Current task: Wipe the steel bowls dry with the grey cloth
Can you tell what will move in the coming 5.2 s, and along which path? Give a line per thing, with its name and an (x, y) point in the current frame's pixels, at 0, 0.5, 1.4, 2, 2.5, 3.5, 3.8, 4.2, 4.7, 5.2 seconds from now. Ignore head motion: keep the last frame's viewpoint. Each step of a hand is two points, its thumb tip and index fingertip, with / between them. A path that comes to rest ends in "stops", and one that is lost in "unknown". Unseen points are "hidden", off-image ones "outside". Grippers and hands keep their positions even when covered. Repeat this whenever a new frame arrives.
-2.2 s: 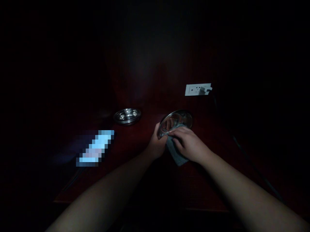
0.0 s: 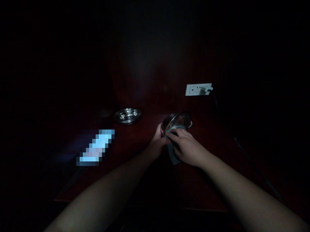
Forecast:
left hand: (171, 142)/(170, 125) (170, 142)/(170, 125) (166, 128)/(169, 127) (162, 126)/(171, 127) (163, 126)/(172, 128) (165, 127)/(169, 128) (168, 135)/(168, 128) (168, 136)/(168, 129) (169, 140)/(169, 128) (170, 138)/(169, 126)

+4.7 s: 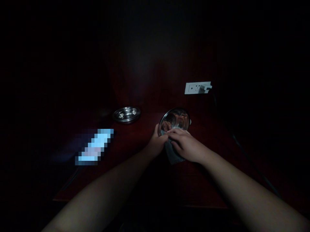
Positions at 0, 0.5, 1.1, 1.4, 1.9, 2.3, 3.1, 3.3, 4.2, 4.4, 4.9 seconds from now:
left hand: (169, 138)/(168, 126) (170, 136)/(168, 125) (156, 121)/(167, 128) (159, 123)/(166, 125) stops

